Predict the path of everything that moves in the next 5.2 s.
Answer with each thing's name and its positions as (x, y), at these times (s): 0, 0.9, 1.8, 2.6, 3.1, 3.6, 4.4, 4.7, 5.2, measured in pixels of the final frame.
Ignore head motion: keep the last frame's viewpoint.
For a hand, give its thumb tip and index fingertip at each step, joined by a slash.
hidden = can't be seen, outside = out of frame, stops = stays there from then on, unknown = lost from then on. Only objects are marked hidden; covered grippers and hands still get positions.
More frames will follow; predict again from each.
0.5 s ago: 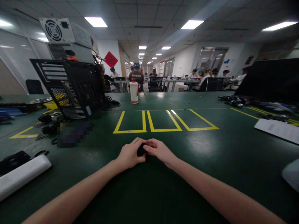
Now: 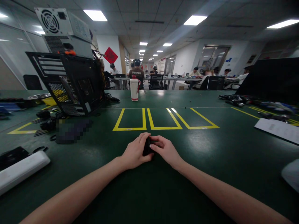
right hand: (152, 146)/(149, 138) (152, 148)/(149, 138) (152, 150)/(151, 141) (153, 152)/(152, 142) (153, 149)/(151, 142) (153, 147)/(152, 139) (152, 150)/(152, 141) stops

